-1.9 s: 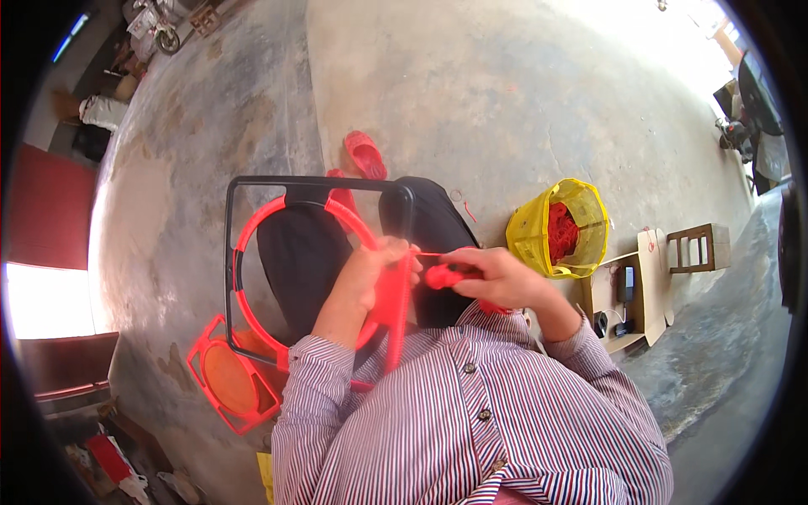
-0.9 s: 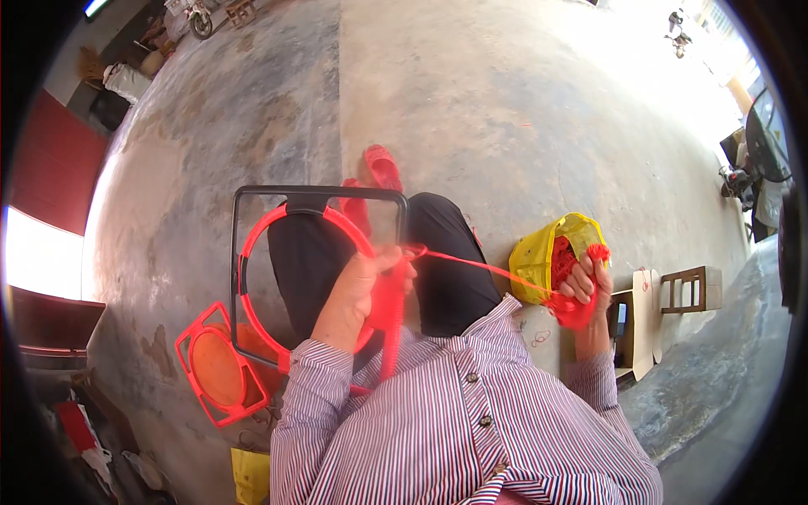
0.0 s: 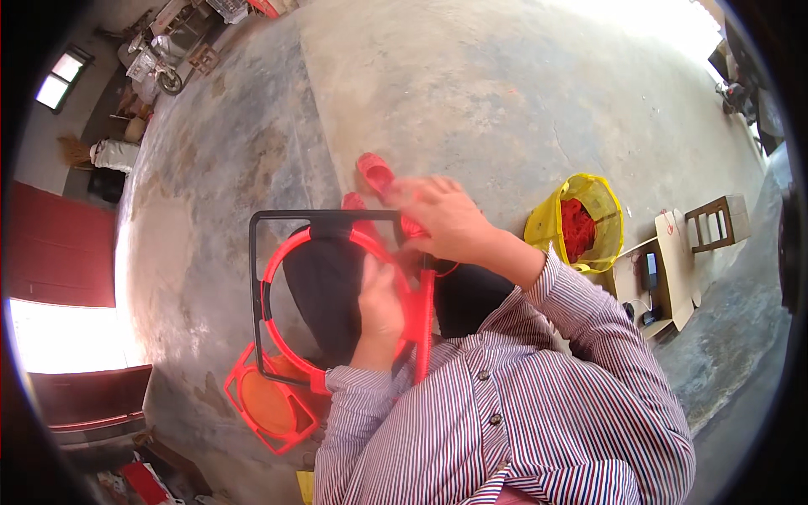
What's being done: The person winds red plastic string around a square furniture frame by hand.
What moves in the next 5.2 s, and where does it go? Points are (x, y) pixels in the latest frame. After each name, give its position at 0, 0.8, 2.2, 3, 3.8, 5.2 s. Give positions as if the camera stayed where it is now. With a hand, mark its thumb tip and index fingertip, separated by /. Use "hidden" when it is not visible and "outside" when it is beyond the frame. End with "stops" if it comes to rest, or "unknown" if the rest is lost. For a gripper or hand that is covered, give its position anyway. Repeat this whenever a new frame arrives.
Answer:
red and black square frame: (341, 298) (331, 303) (343, 279) (425, 224) (442, 235) (452, 223)
red plastic string bundle: (414, 227) (600, 231) (530, 331) (576, 281) (491, 201) (556, 267)
left hand: (386, 263)/(386, 234) (413, 265)/(420, 265) (407, 232)/(407, 240) (461, 199)/(460, 205) (424, 185)/(435, 199) (479, 251)/(460, 223)
right hand: (418, 236)/(403, 203) (605, 203)/(585, 189) (513, 335)/(513, 324) (569, 264)/(568, 267) (484, 207)/(474, 193) (559, 246)/(542, 250)

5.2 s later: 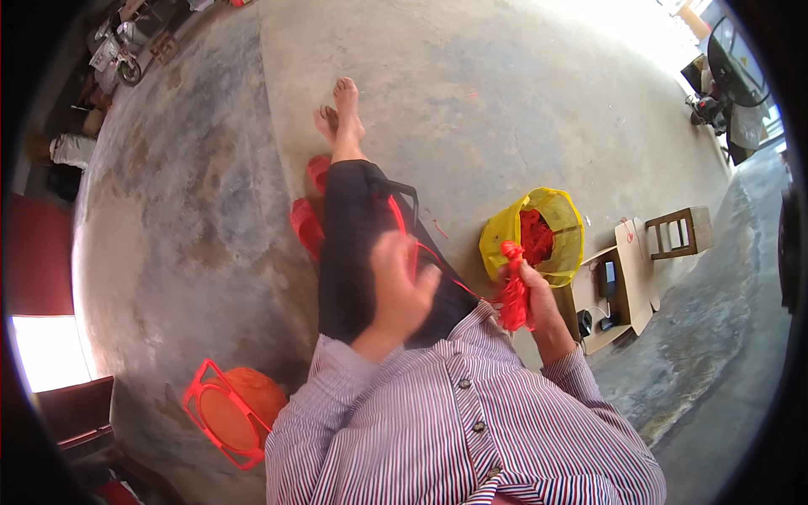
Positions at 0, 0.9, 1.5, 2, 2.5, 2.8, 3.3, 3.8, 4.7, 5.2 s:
red and black square frame: (404, 242) (406, 257) (411, 260) (407, 258) (401, 259) (408, 261) (410, 258) (404, 261) (412, 259) (412, 261)
red plastic string bundle: (513, 285) (445, 212) (493, 398) (495, 278) (402, 214) (430, 219) (520, 306) (506, 263) (446, 215) (475, 363)
left hand: (432, 271)/(412, 243) (408, 237)/(405, 212) (424, 251)/(418, 236) (405, 221)/(407, 220) (378, 210)/(379, 223) (397, 212)/(401, 229) (412, 227)/(413, 227) (416, 248)/(411, 240) (400, 233)/(398, 209) (418, 249)/(412, 235)
right hand: (516, 264)/(498, 267) (449, 230)/(455, 217) (531, 414)/(527, 374) (505, 282)/(508, 255) (428, 236)/(430, 202) (446, 236)/(444, 215) (528, 284)/(520, 282) (518, 246)/(504, 247) (446, 227)/(454, 212) (475, 357)/(466, 333)

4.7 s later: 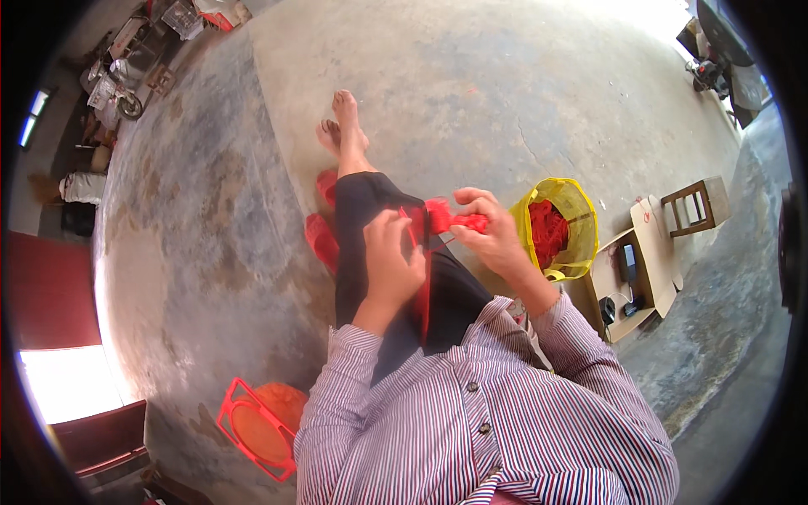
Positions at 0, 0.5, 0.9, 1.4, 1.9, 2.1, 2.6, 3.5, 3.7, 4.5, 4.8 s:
red plastic string bundle: (452, 218) (485, 368) (547, 353) (411, 232) (608, 287) (576, 320) (488, 312) (578, 292) (596, 271) (484, 307) (491, 252)
left hand: (409, 241)/(404, 218) (429, 255)/(423, 241) (409, 224)/(411, 222) (391, 214)/(388, 237) (408, 214)/(410, 232) (415, 227)/(416, 234) (477, 299)/(474, 280) (430, 257)/(422, 242) (438, 258)/(427, 245) (440, 251)/(428, 236) (404, 216)/(416, 217)
right hand: (453, 231)/(460, 215) (483, 362)/(476, 337) (532, 340)/(535, 301) (430, 249)/(429, 225) (607, 260)/(586, 266) (571, 301)/(566, 304) (506, 278)/(478, 286) (594, 275)/(597, 265) (587, 241)/(570, 224) (480, 287)/(475, 293) (486, 250)/(482, 242)

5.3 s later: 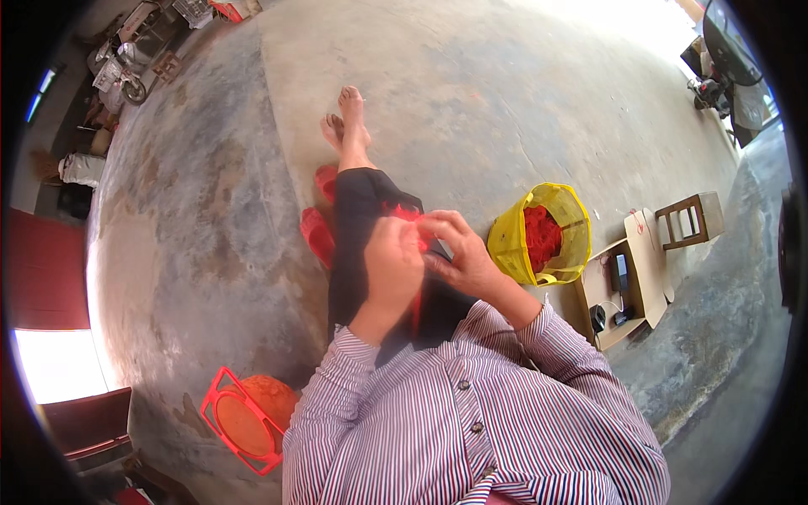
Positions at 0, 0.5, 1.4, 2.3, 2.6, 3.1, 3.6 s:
red plastic string bundle: (409, 225) (574, 321) (370, 222) (533, 390) (473, 238) (427, 229) (504, 319)
left hand: (406, 222)/(405, 231) (413, 227)/(414, 226) (391, 226)/(399, 210) (432, 255)/(423, 238) (395, 214)/(406, 220) (404, 218)/(408, 232) (415, 239)/(415, 235)
right hand: (427, 255)/(426, 230) (580, 294)/(563, 300) (432, 236)/(427, 214) (569, 420)/(547, 380) (465, 252)/(462, 233) (442, 247)/(442, 221) (511, 298)/(505, 300)

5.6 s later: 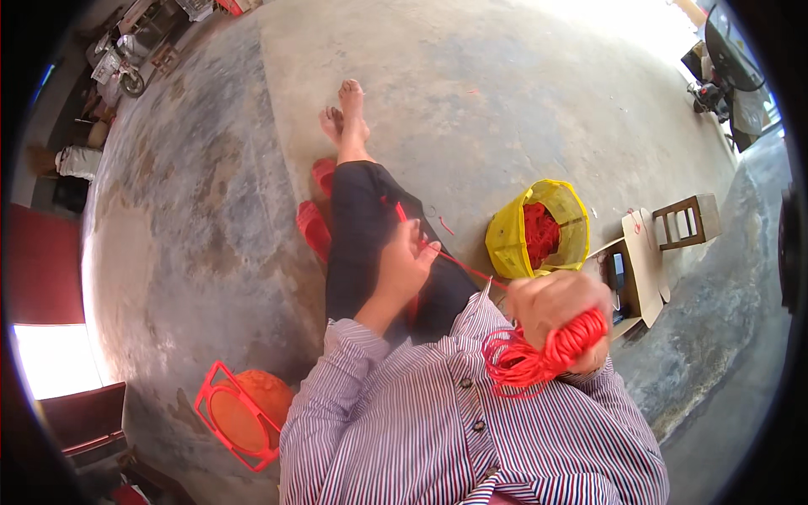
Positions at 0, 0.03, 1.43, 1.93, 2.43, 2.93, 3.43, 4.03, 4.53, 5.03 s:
red plastic string bundle: (545, 356) (541, 348) (547, 258) (370, 210) (467, 248) (525, 446) (464, 222) (537, 248) (531, 276) (390, 219)
left hand: (432, 242)/(422, 229) (427, 237)/(417, 225) (424, 237)/(415, 229) (394, 214)/(402, 203) (426, 248)/(421, 228) (431, 247)/(428, 233) (391, 209)/(397, 211) (408, 208)/(415, 224) (417, 234)/(415, 231) (399, 211)/(404, 194)
right hand: (535, 346)/(509, 317) (535, 353)/(513, 315) (563, 239)/(545, 243) (457, 217)/(442, 209) (478, 262)/(486, 250) (558, 460)/(510, 431) (452, 241)/(449, 226) (551, 227)/(525, 229) (538, 262)/(522, 268) (458, 218)/(442, 212)

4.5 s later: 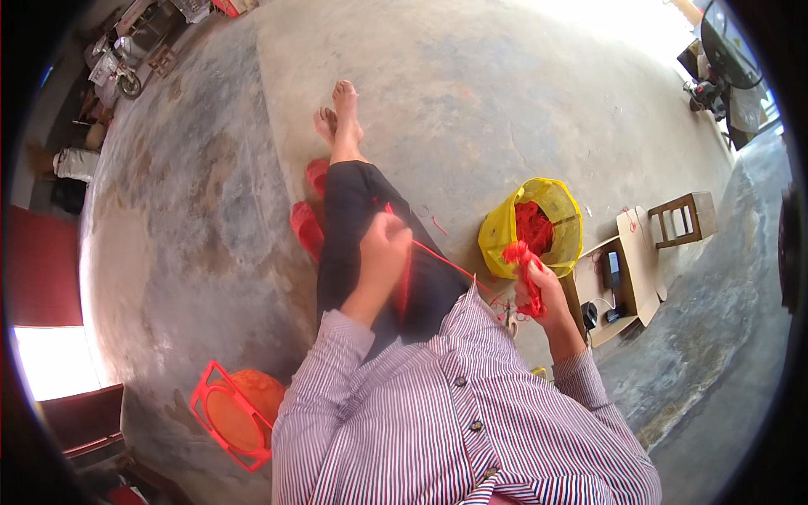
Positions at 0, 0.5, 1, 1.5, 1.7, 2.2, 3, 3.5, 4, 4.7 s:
red plastic string bundle: (525, 275) (383, 216) (461, 204) (505, 381) (548, 372) (397, 222) (514, 258) (367, 203) (457, 234) (474, 261)
left hand: (411, 232)/(409, 229) (392, 208)/(397, 191) (413, 234)/(409, 217) (424, 246)/(420, 235) (413, 223)/(408, 213) (387, 205)/(392, 219) (420, 232)/(413, 228) (386, 213)/(400, 202) (419, 246)/(414, 225) (396, 210)/(396, 209)
right hand: (532, 261)/(516, 267) (451, 216)/(436, 210) (469, 209)/(464, 197) (521, 384)/(487, 369) (549, 353)/(535, 332) (421, 233)/(425, 211) (528, 245)/(511, 246) (441, 223)/(434, 204) (477, 235)/(474, 223) (480, 264)/(470, 241)

